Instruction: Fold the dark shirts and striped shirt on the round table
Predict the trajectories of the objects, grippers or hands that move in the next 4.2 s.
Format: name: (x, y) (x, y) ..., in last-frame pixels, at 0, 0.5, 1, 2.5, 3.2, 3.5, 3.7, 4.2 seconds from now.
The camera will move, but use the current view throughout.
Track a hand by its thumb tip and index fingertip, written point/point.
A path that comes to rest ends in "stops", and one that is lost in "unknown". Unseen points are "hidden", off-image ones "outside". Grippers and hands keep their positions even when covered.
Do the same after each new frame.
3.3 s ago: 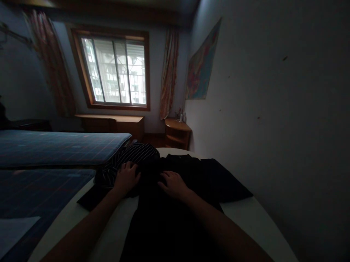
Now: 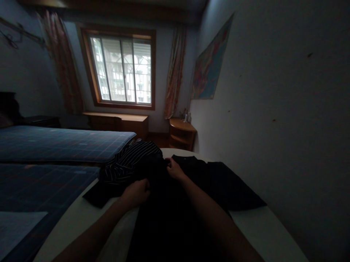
black collared shirt: (177, 210) (175, 208) (176, 207) (177, 219) (178, 209) (182, 210) (186, 212) (188, 209)
left hand: (145, 192)/(148, 190) (142, 197)/(155, 188) (150, 189)/(152, 191) (151, 192)/(153, 184) (157, 203)/(161, 198) (162, 201)/(166, 198) (171, 202)/(174, 198) (171, 229)/(180, 216)
right hand: (167, 167)/(165, 160) (160, 156)/(159, 152) (165, 170)/(164, 164) (159, 178)/(158, 176) (163, 164)/(164, 163) (168, 161)/(167, 162) (173, 160)/(171, 157) (172, 166)/(171, 160)

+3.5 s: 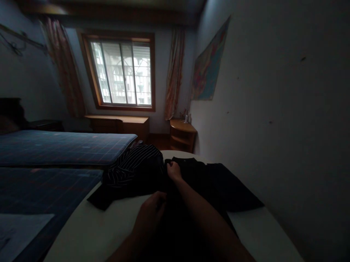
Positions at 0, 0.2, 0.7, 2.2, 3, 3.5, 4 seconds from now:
black collared shirt: (182, 211) (186, 213) (188, 210) (193, 214) (185, 201) (193, 209) (195, 213)
left hand: (162, 204)/(166, 200) (171, 204)/(173, 200) (171, 230)/(180, 217) outside/(206, 257) (189, 238)/(196, 216) (187, 252)/(195, 218) (187, 239)/(193, 216)
right hand: (168, 164)/(167, 164) (173, 163)/(171, 160) (172, 168)/(171, 162) (178, 172)/(176, 167) (171, 160)/(171, 160) (175, 179)/(174, 172) (177, 183)/(177, 174)

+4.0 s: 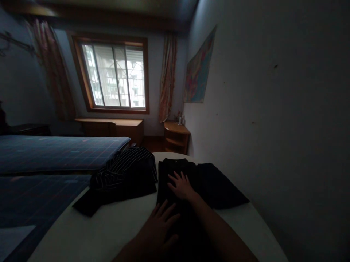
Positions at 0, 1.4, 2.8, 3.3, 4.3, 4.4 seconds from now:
black collared shirt: (185, 213) (172, 218) (176, 218) (176, 224) stops
left hand: (175, 239)/(182, 216) outside outside outside unknown
right hand: (168, 184)/(168, 175) (177, 211)/(175, 201) outside/(180, 238) (191, 230)/(185, 219) (204, 214)/(205, 207) (204, 214)/(205, 210)

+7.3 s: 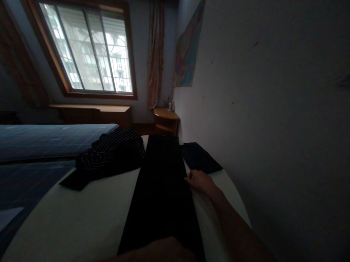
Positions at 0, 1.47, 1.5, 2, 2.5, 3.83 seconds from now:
left hand: outside (164, 244)/(165, 239) (164, 243)/(165, 240) (162, 249)/(179, 242) (167, 252)/(182, 243) (164, 238)/(180, 227)
right hand: (186, 178)/(189, 180) (165, 185)/(161, 186) (165, 185)/(161, 186) (165, 186)/(161, 188) (168, 203)/(163, 205) (163, 165)/(165, 161)

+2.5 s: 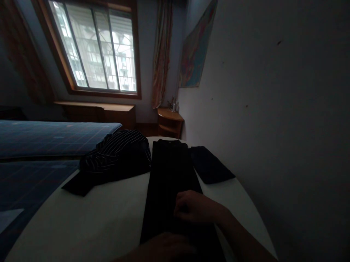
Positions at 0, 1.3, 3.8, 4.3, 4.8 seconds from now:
black collared shirt: (171, 196) (175, 196) hidden hidden (180, 216)
left hand: outside (174, 257)/(193, 245) unknown
right hand: (179, 217)/(174, 218) (171, 171)/(172, 167) unknown

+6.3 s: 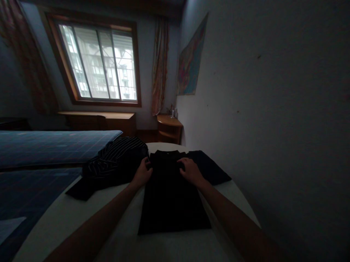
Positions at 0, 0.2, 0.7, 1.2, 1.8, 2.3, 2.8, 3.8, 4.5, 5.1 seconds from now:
black collared shirt: (172, 191) (170, 191) (171, 194) (170, 218) (170, 219) (170, 219) (170, 223) (171, 224) (171, 217) (170, 215)
left hand: (155, 169)/(153, 160) (152, 181)/(154, 174) (149, 237)/(150, 241) (148, 260)/(156, 260) (156, 183)/(161, 183) (156, 183)/(160, 181) (153, 225)/(155, 212) (150, 221)/(158, 217) (156, 179)/(158, 174) (153, 173)/(154, 166)
right hand: (181, 170)/(176, 163) (175, 199)/(171, 192) (182, 238)/(183, 239) outside (184, 185)/(180, 184) (184, 183)/(179, 181) (180, 221)/(181, 210) (181, 221)/(174, 214) (179, 177)/(175, 176) (180, 170)/(177, 166)

